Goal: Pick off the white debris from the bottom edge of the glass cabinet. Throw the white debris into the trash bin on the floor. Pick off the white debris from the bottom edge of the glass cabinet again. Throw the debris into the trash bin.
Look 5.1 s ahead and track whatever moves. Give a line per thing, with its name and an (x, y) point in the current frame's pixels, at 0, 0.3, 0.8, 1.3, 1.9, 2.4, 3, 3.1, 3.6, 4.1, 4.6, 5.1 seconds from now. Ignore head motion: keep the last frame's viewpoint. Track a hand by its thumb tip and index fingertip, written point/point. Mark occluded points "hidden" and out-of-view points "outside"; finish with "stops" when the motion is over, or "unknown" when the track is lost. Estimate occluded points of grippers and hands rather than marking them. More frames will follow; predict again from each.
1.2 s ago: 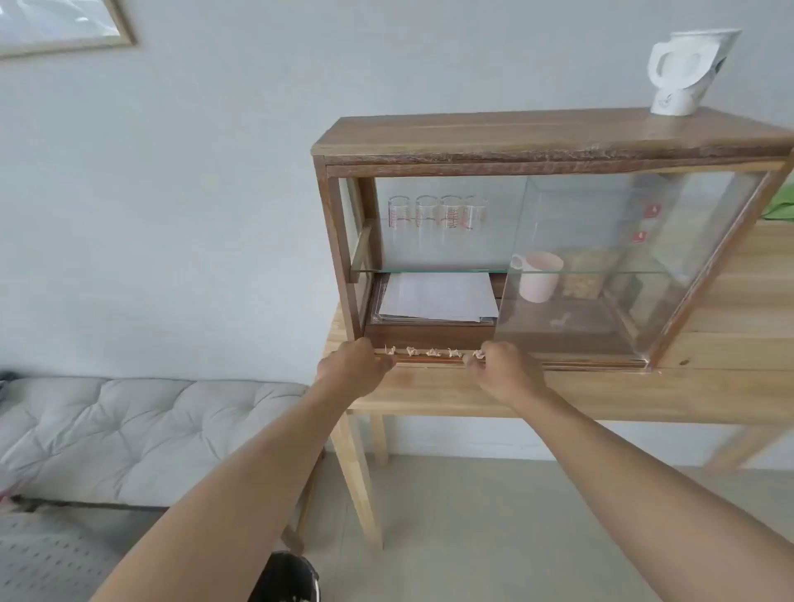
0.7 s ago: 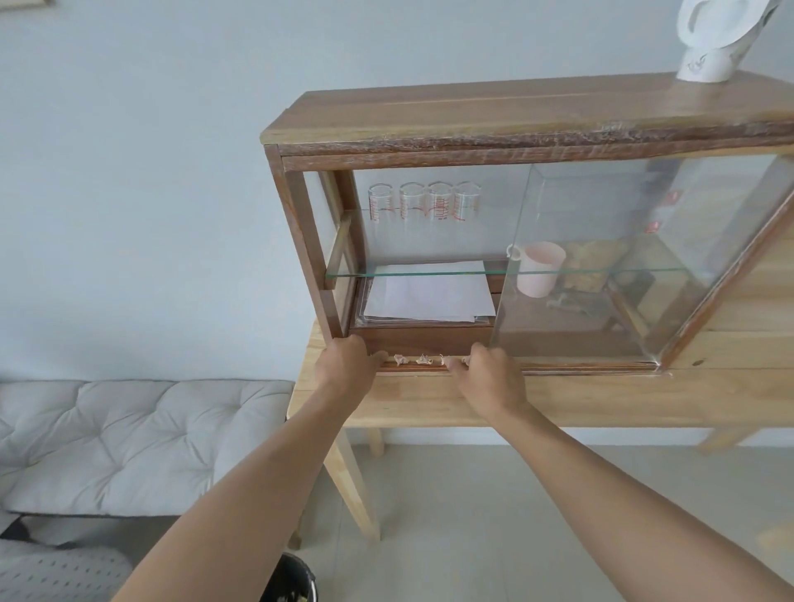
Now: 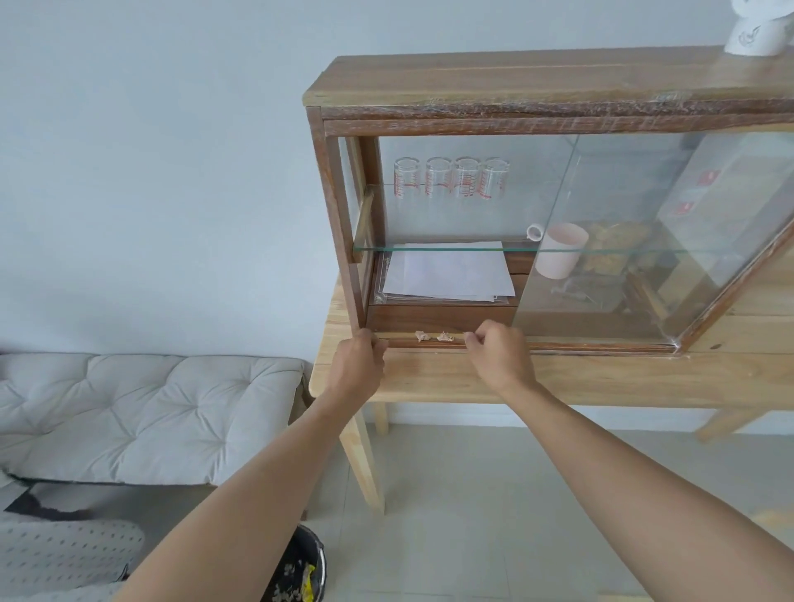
white debris scrap: (377, 344) (315, 377) (221, 519) (251, 583) hidden hidden hidden hidden hidden hidden hidden hidden
white debris scrap: (471, 338) (380, 370) (258, 489) (289, 553) hidden hidden hidden hidden hidden hidden hidden hidden
white debris scrap: (422, 336) (422, 336) (422, 336) (422, 336) (422, 336) (422, 336) (423, 337) (420, 335) (302, 378) (211, 519) (256, 586) hidden
white debris scrap: (444, 338) (444, 338) (444, 338) (444, 338) (444, 338) (444, 338) (444, 337) (442, 338) (373, 360) (253, 489) (281, 572) hidden
left hand: (374, 346)/(374, 355) (311, 369)/(315, 382) (217, 514)/(224, 522) (247, 586)/(239, 583) (207, 469)/(198, 456) (320, 367)/(310, 347) (420, 332)/(426, 332) (416, 331)/(422, 332) (323, 367)/(325, 369) (207, 520)/(208, 524) (250, 588)/(249, 586) (216, 543)/(208, 534)
right hand: (471, 333)/(477, 350) (375, 369)/(379, 381) (258, 486)/(267, 496) (287, 553)/(292, 542) (246, 442)/(252, 434) (372, 365)/(371, 367) (441, 342)/(448, 326) (442, 338)/(444, 337) (368, 364)/(368, 368) (244, 492)/(245, 493) (277, 573)/(278, 563) (251, 514)/(254, 504)

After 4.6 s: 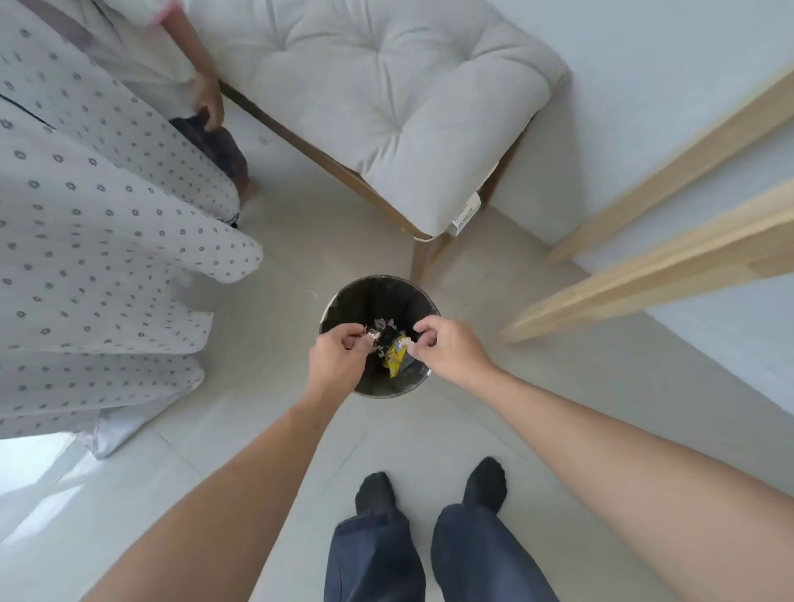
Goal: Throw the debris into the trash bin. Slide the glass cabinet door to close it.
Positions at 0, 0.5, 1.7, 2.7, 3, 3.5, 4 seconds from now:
left hand: (369, 336)/(366, 332) (391, 263)/(372, 238) unknown
right hand: (411, 346)/(414, 334) (477, 256)/(477, 241) unknown

